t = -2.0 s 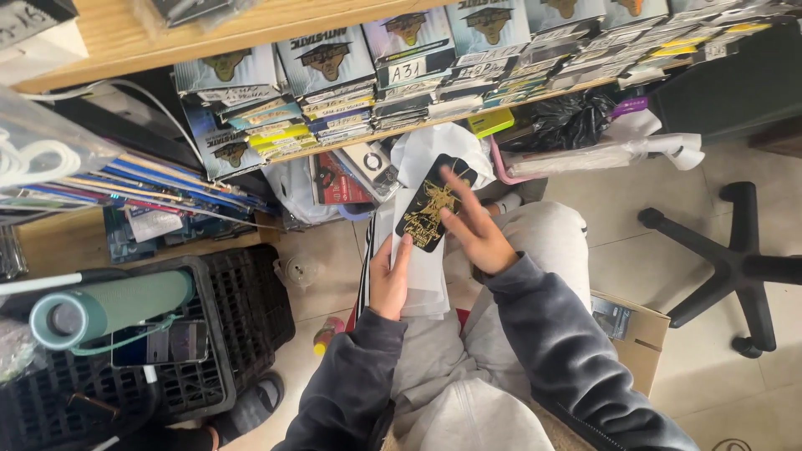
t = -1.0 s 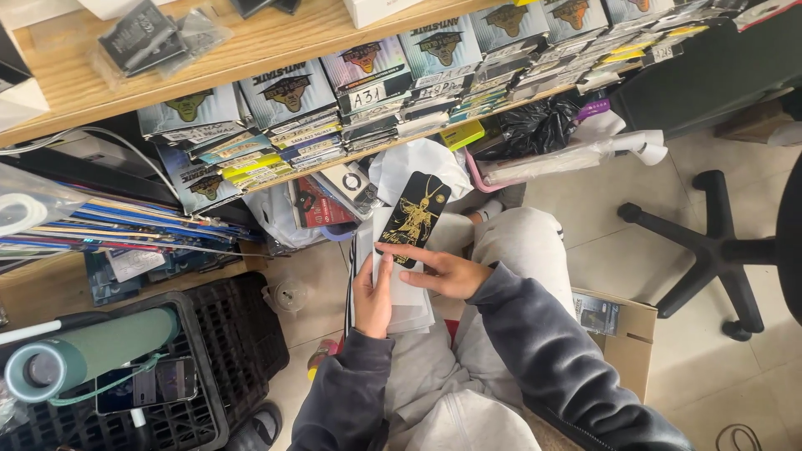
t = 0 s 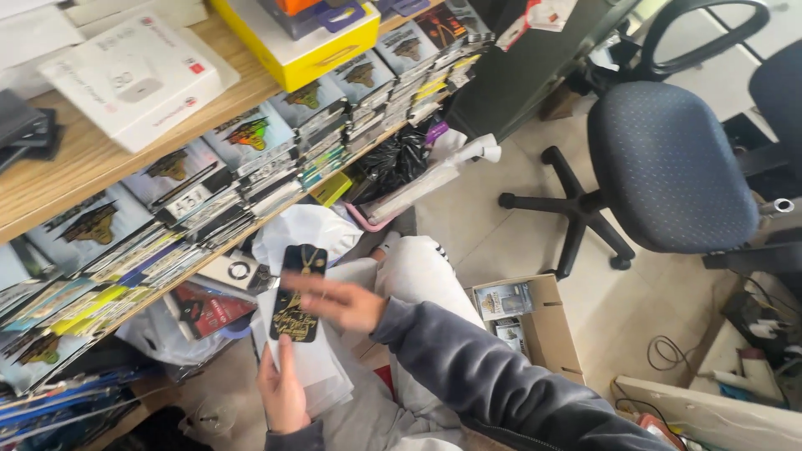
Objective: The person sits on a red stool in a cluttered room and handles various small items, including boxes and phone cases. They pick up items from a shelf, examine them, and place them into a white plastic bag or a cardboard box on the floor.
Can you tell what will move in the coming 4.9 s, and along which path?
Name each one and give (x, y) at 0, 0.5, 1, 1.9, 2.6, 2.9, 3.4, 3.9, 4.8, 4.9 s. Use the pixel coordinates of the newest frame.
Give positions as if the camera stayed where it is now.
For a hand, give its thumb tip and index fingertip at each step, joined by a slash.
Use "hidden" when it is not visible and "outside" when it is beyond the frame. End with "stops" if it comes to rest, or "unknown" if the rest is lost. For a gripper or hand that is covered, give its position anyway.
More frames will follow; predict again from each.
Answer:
black screen protector with gold warrior print: (298, 293) (300, 294) (297, 295) (300, 293) (292, 301) (292, 299) (291, 300) (288, 300) (263, 302) (262, 303)
translucent white sleeve: (301, 348) (305, 350) (303, 353) (310, 346) (301, 353) (300, 360) (296, 362) (293, 360) (280, 357) (279, 360)
stack of translucent white sleeves: (307, 367) (312, 368) (311, 370) (316, 367) (303, 384) (304, 385) (302, 384) (300, 384) (287, 383) (285, 385)
left hand: (283, 339)/(285, 324) (282, 336)/(284, 327) (280, 338)/(283, 325) (286, 340)/(276, 344) (283, 340)/(290, 326) (281, 341)/(292, 330) (277, 342)/(292, 333) (273, 343)/(287, 333) (256, 347)/(270, 336) (253, 348)/(269, 339)
right hand: (307, 307)/(286, 284) (315, 282)/(300, 250) (312, 288)/(298, 251) (313, 289)/(304, 252) (302, 300)/(288, 268) (295, 319)/(276, 297) (293, 332)/(270, 310) (293, 331)/(270, 313) (294, 355)/(270, 350) (294, 348)/(274, 349)

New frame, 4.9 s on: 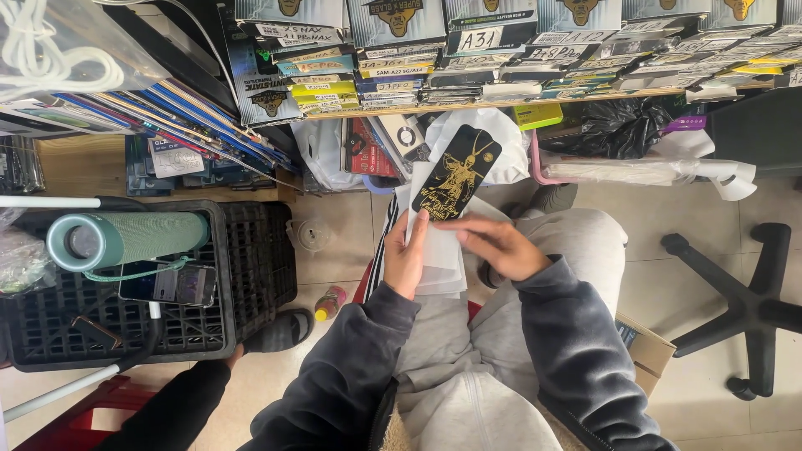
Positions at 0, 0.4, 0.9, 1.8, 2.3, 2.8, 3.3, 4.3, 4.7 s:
black screen protector with gold warrior print: (456, 175) (474, 191) (481, 196) (472, 187) (474, 190) (471, 186) (457, 176) (482, 185) (476, 188)
translucent white sleeve: (439, 233) (448, 242) (454, 247) (446, 243) (449, 243) (447, 240) (435, 235) (453, 241) (453, 240)
left hand: (427, 208)/(440, 210) (443, 216)/(453, 214) (450, 220)/(462, 217) (438, 214)/(450, 212) (443, 215)/(454, 210) (441, 209)/(452, 213) (427, 208)/(436, 202) (447, 211)/(458, 213) (451, 210)/(461, 220)
right hand: (455, 233)/(435, 221) (498, 193)/(512, 152) (507, 195)/(513, 159) (457, 215)/(443, 191) (494, 192)/(495, 156) (484, 196)/(488, 158) (458, 219)/(438, 203) (458, 225)/(435, 204) (491, 193)/(499, 155)

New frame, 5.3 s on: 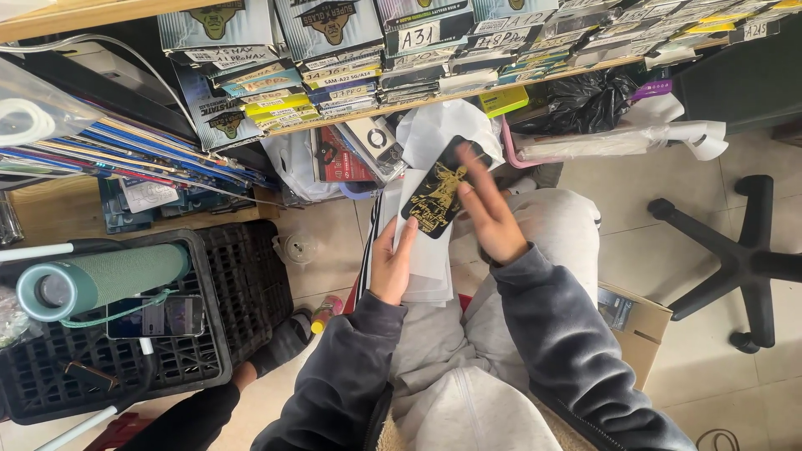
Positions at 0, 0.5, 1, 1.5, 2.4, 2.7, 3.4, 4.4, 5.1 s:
black screen protector with gold warrior print: (445, 187) (421, 175) (442, 186) (446, 190) (456, 187) (450, 199) (444, 208) (476, 167) (467, 186)
translucent white sleeve: (425, 243) (412, 235) (423, 243) (427, 244) (434, 244) (440, 252) (432, 261) (431, 256) (436, 262)
stack of translucent white sleeves: (417, 266) (414, 258) (417, 265) (419, 267) (420, 266) (419, 254) (412, 246) (403, 230) (403, 219)
left hand: (417, 214)/(429, 216) (397, 213)/(406, 204) (413, 215)/(424, 214) (419, 217)/(431, 212) (427, 222)/(436, 213) (423, 224)/(431, 212) (416, 221)/(425, 212) (426, 223)/(434, 231) (437, 229)/(441, 230)
right hand: (462, 185)/(457, 152) (426, 226)/(405, 223) (443, 208)/(426, 180) (477, 179)/(481, 142) (459, 183)/(459, 165) (453, 188)/(447, 180) (464, 187)/(460, 199) (508, 166)/(506, 174) (497, 171)/(494, 183)

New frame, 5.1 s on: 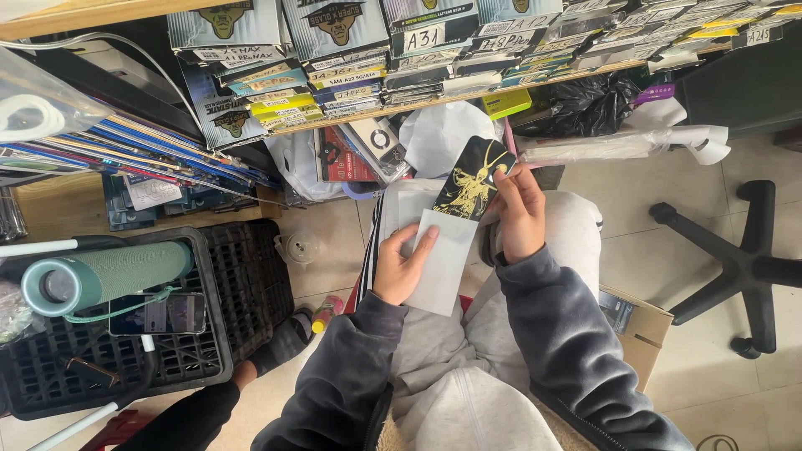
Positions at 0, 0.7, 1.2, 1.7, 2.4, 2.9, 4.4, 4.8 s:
black screen protector with gold warrior print: (470, 187) (460, 198) (450, 200) hidden hidden hidden hidden hidden
translucent white sleeve: (439, 262) (437, 263) (437, 262) (433, 258) (550, 191) (637, 317) (593, 353) hidden
stack of translucent white sleeves: (406, 219) (405, 221) (404, 221) (404, 220) (425, 242) (433, 243) (427, 241) (407, 237)
translucent white sleeve: hidden hidden hidden hidden hidden (432, 240) (425, 239) (407, 234)
left hand: (440, 230)/(444, 231) (440, 230)/(443, 235) (437, 230)/(442, 232) (430, 224)/(437, 229) (412, 217)/(428, 220) (420, 222)/(438, 226) (423, 228)/(432, 214) (404, 221)/(404, 204)
right hand: (500, 173)/(497, 184) (485, 186)/(487, 157) (472, 195)/(462, 179) (453, 208)/(439, 204) (579, 172)/(587, 161) (662, 325)/(663, 322) (652, 251)/(648, 242) (444, 163)/(438, 154)

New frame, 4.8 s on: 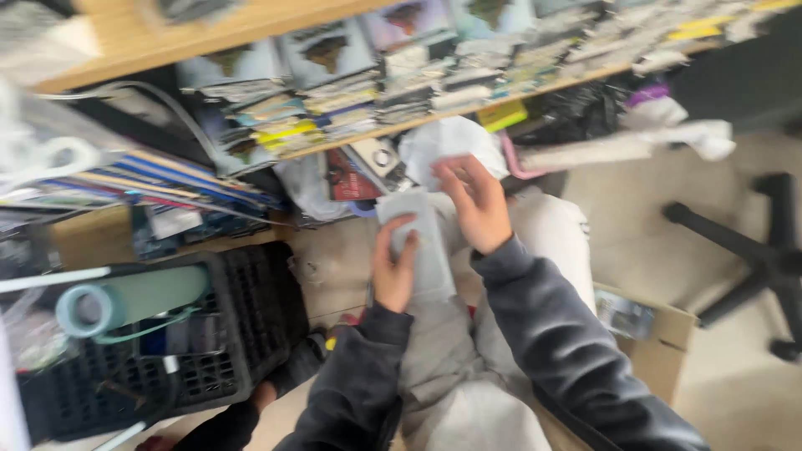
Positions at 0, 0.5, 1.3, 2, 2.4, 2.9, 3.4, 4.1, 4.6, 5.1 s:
stack of translucent white sleeves: (417, 247) (418, 249) (420, 258) (417, 250) (423, 248) (429, 256) (427, 257) (429, 261) (429, 263) (418, 260)
translucent white sleeve: (417, 244) (430, 243) (434, 230) (434, 235) (435, 237) (438, 244) (435, 243) (425, 236) (427, 248) (414, 243)
black Super Glass screen protector: hidden hidden hidden hidden hidden (455, 198) (463, 186) (492, 153) (448, 188) (434, 185)
left hand: (414, 232)/(413, 215) (428, 230)/(412, 206) (428, 232)/(432, 231) (425, 235)/(428, 241) (423, 229)/(430, 229) (437, 236)/(437, 229) (436, 235)/(437, 229) (423, 228)/(424, 224) (421, 230)/(426, 228) (407, 225)/(413, 222)
right hand: (448, 174)/(441, 167) (440, 200)/(441, 186) (463, 169)/(443, 180) (452, 189)/(447, 200) (447, 187)/(443, 199) (445, 200)/(448, 205) (472, 164)/(468, 173) (515, 146)/(501, 145) (464, 179)/(469, 152) (451, 190)/(451, 146)

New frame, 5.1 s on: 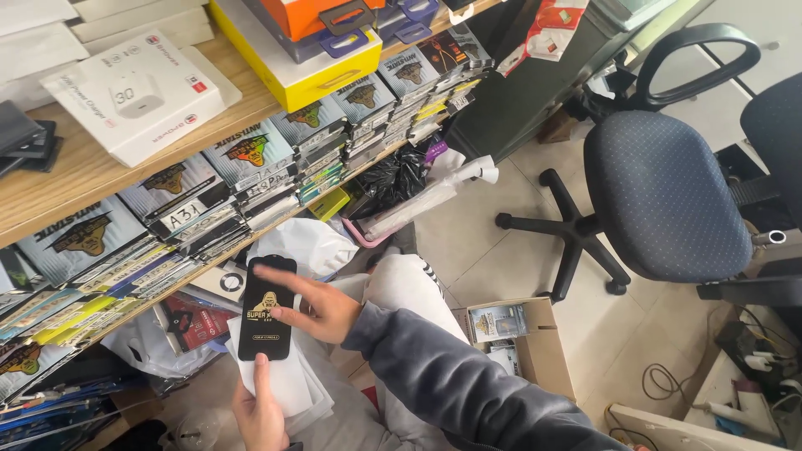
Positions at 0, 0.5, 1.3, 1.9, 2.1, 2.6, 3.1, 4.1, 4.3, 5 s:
stack of translucent white sleeves: (286, 385) (292, 388) (291, 384) (290, 383) (289, 383) (288, 383) (289, 381) (292, 383) (294, 384) (270, 390)
translucent white sleeve: (274, 370) (283, 373) (279, 369) (278, 370) (274, 370) (274, 370) (275, 368) (281, 372) (282, 375) (255, 376)
black Super Glass screen protector: (267, 308) (278, 308) (271, 308) (271, 309) (266, 308) (264, 308) (267, 308) (273, 308) (260, 308) (235, 313)
left hand: (258, 356)/(268, 346) (267, 355)/(273, 345) (261, 357)/(270, 346) (262, 356)/(271, 345) (258, 357)/(264, 344) (257, 357)/(263, 342) (258, 356)/(266, 343) (263, 354)/(272, 345) (262, 350)/(260, 356) (235, 358)/(250, 348)
right hand: (275, 313)/(262, 271) (282, 307)/(261, 280) (278, 317)/(258, 291) (282, 320)/(260, 294) (276, 355)/(243, 353) (278, 339)/(247, 342) (279, 333)/(251, 320) (286, 299)/(269, 269) (275, 351)/(247, 344) (265, 335)/(240, 329)

